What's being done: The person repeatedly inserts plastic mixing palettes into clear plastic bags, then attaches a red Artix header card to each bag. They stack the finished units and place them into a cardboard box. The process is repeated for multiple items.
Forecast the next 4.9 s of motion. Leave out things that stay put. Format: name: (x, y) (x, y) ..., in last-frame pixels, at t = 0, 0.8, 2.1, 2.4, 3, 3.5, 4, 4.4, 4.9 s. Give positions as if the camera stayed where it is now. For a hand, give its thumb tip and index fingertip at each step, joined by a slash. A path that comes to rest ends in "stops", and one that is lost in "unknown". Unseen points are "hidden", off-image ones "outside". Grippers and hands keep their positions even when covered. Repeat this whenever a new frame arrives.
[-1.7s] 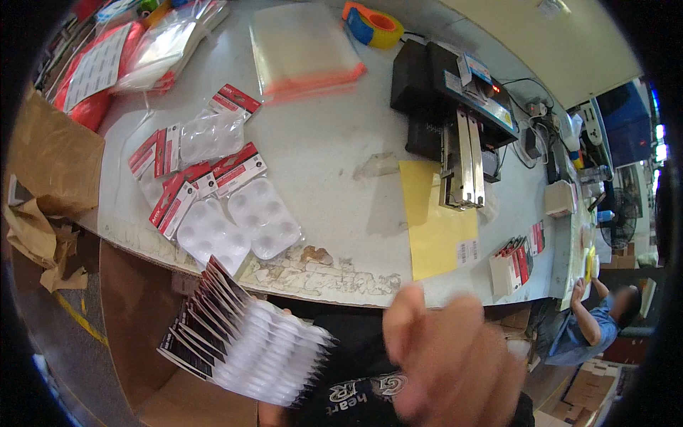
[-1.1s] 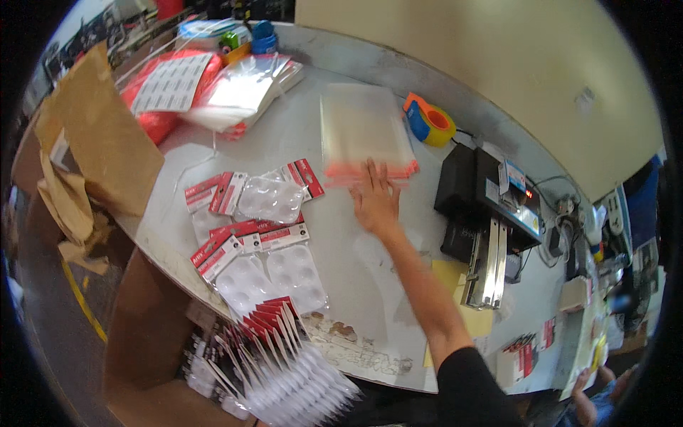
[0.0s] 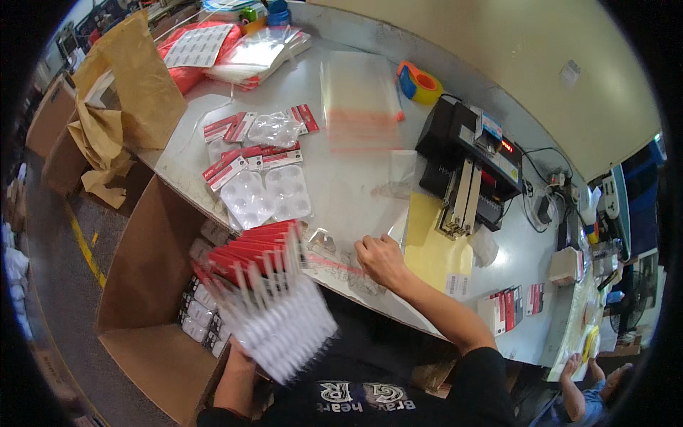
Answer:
stack of palettes with red header cards: hidden (358, 331) (348, 327) (340, 326) (342, 330) (336, 323) (298, 330) (341, 333) (348, 342)
clear plastic bag with red strip: (357, 219) (370, 243) (393, 231) (388, 222) (393, 240) (389, 236) (364, 233) (378, 253) (377, 267)
right hand: (366, 254)/(365, 253) (384, 285)/(383, 281) (355, 322)/(354, 307) (373, 320)/(373, 310) (391, 310)/(400, 305) (374, 328)/(380, 318) (362, 328)/(367, 322) (377, 344)/(372, 333) (351, 362)/(345, 341)

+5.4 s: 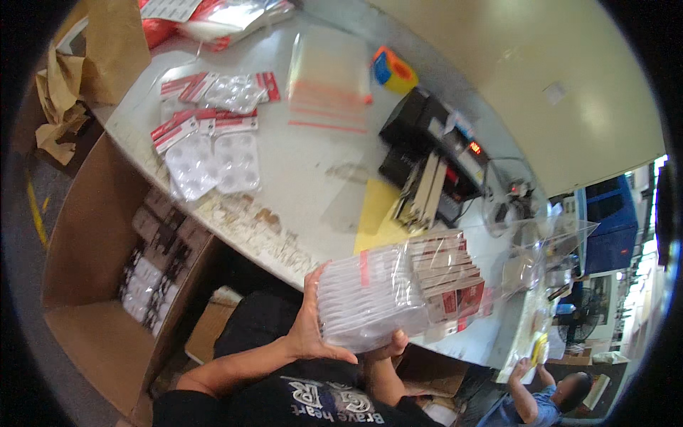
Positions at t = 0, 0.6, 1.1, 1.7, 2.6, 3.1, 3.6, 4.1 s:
stack of palettes with red header cards: (390, 294) (419, 270) (392, 241) (359, 227) (314, 213) (334, 217) (359, 227) (359, 227)
clear plastic bag with red strip: (459, 272) (482, 241) (425, 215) (370, 200) (294, 211) (302, 211) (342, 228) (348, 248)
left hand: (355, 358)/(319, 264) (389, 326)/(346, 243) (339, 292)/(326, 243) (304, 276)/(284, 233) (269, 231)/(285, 226) (292, 238)/(314, 238) (331, 316)/(317, 308) (296, 297)/(286, 296)
right hand: (389, 331)/(380, 289) (419, 312)/(408, 264) (360, 282)/(361, 253) (344, 250)/(333, 232) (279, 286)/(313, 261) (321, 282)/(332, 272) (355, 284)/(370, 274) (335, 330)/(345, 328)

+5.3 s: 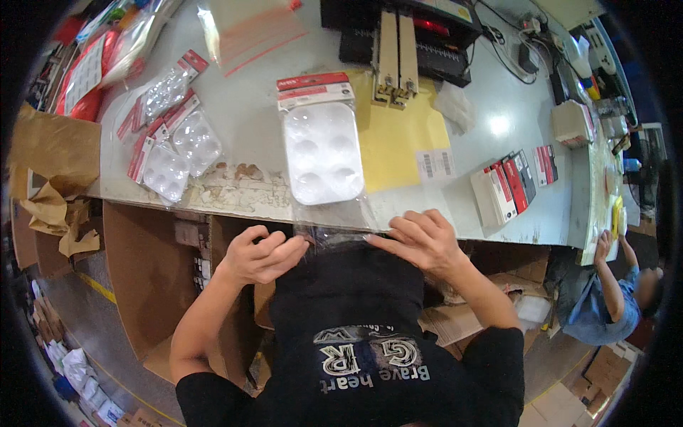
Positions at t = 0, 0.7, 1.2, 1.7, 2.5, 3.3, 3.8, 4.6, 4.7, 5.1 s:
stack of palettes with red header cards: (320, 141) (326, 290) (340, 276) (295, 171) (248, 112) (248, 112) (248, 112) (263, 104) (262, 96) (156, 243)
clear plastic bag with red strip: (323, 160) (323, 292) (339, 277) (295, 171) (248, 115) (248, 115) (248, 115) (266, 104) (266, 95) (157, 243)
yellow label backing sheet: (400, 133) (400, 133) (400, 133) (400, 133) (357, 176) (366, 171) (354, 133) stops
white barcode sticker: (427, 165) (427, 165) (427, 165) (427, 165) (375, 243) (379, 249) (295, 126) (281, 109) (282, 98) hidden
left hand: (294, 246)/(304, 247) (249, 282)/(249, 288) (296, 270)/(286, 267) (316, 196)/(280, 148) (358, 245)/(356, 236) (354, 228)/(358, 230) (330, 215)/(332, 216) (240, 121)/(229, 116) (244, 113)/(235, 116) (174, 256)/(149, 263)
right hand: (406, 243)/(394, 238) (413, 254)/(402, 254) (373, 248)/(377, 248) (319, 226)/(306, 214) (394, 228)/(389, 209) (383, 226)/(383, 218) (310, 103)/(315, 101) (295, 93)/(305, 91) (288, 110)/(300, 108) (231, 239)/(200, 209)

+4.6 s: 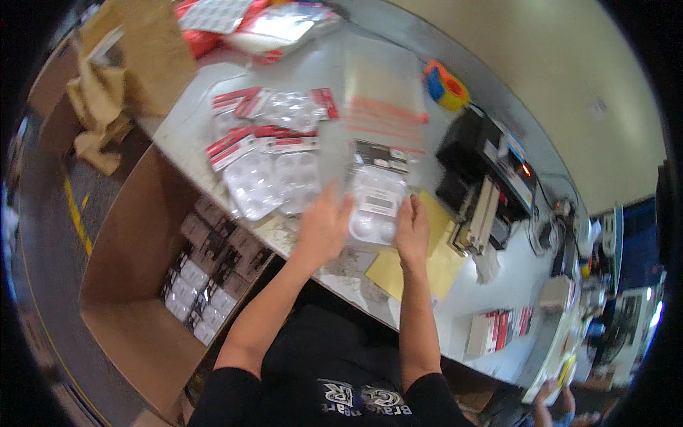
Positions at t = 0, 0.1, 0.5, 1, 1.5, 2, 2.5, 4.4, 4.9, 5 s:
stack of palettes with red header cards: (376, 194) (385, 191) (186, 230) (243, 278) (237, 272) hidden hidden hidden hidden hidden
clear plastic bag with red strip: (376, 194) (386, 191) (187, 230) (243, 278) (237, 272) hidden hidden hidden hidden hidden
small bunch of palettes with red header cards: (269, 155) (269, 155) (269, 155) (269, 155) (269, 155) (268, 159) (281, 210) (332, 174) (302, 175) (295, 187)
left hand: (366, 203)/(347, 185) (382, 205)/(355, 191) (204, 257)/(165, 241) (233, 283)/(243, 266) (244, 271)/(246, 262) (246, 193)/(202, 174) (285, 227)/(268, 198) (295, 157)/(269, 130) (298, 218)/(272, 137) (300, 216)/(282, 149)
right hand: (404, 203)/(404, 203) (398, 216)/(397, 214) (286, 284)/(277, 243) (310, 292)/(307, 254) (301, 299)/(295, 264) (308, 208)/(334, 190) (299, 224)/(295, 226) (316, 217)/(340, 197) (283, 213)/(311, 163) (284, 209)/(311, 164)

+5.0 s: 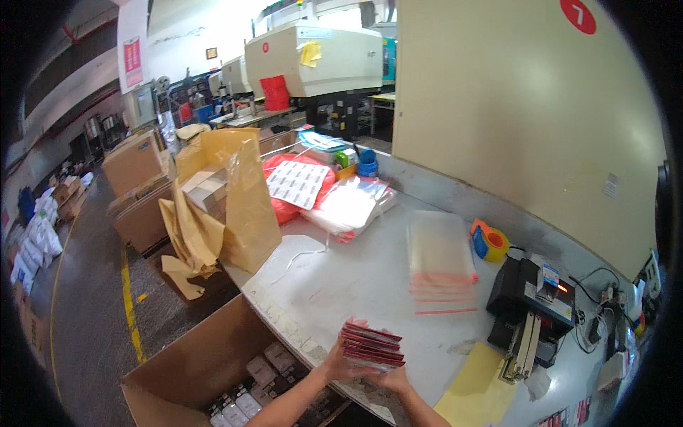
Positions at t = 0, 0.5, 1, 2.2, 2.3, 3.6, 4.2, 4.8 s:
small bunch of palettes with red header cards: (371, 350) (306, 291) hidden hidden hidden hidden hidden hidden
left hand: (375, 372)/(362, 321) (313, 295)/(302, 284) (465, 329)/(467, 309) unknown
right hand: (361, 366)/(384, 332) (405, 424)/(418, 408) unknown

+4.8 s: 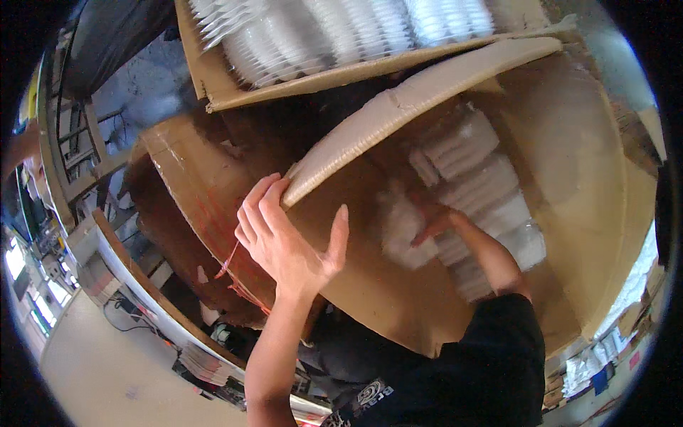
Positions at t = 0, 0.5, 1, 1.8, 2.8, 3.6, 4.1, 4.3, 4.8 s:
stack of bagged white palettes: (406, 226) (443, 325) outside (318, 417) (309, 422) outside (300, 417) (297, 413) (290, 401)
smaller stack of bagged white palettes: hidden hidden hidden hidden (275, 413) (280, 408) (263, 425) (175, 366) (173, 347)
left hand: (336, 206)/(282, 177) (325, 265)/(280, 206) (308, 403)/(309, 376) (314, 404)/(305, 387) (321, 412)/(308, 395) unknown
right hand: (415, 240)/(407, 195) (471, 346)/(436, 283) outside outside/(287, 410) (290, 415)/(260, 419) (298, 419)/(264, 404) (267, 422)/outside (185, 374)/(164, 354) (197, 362)/(192, 354)

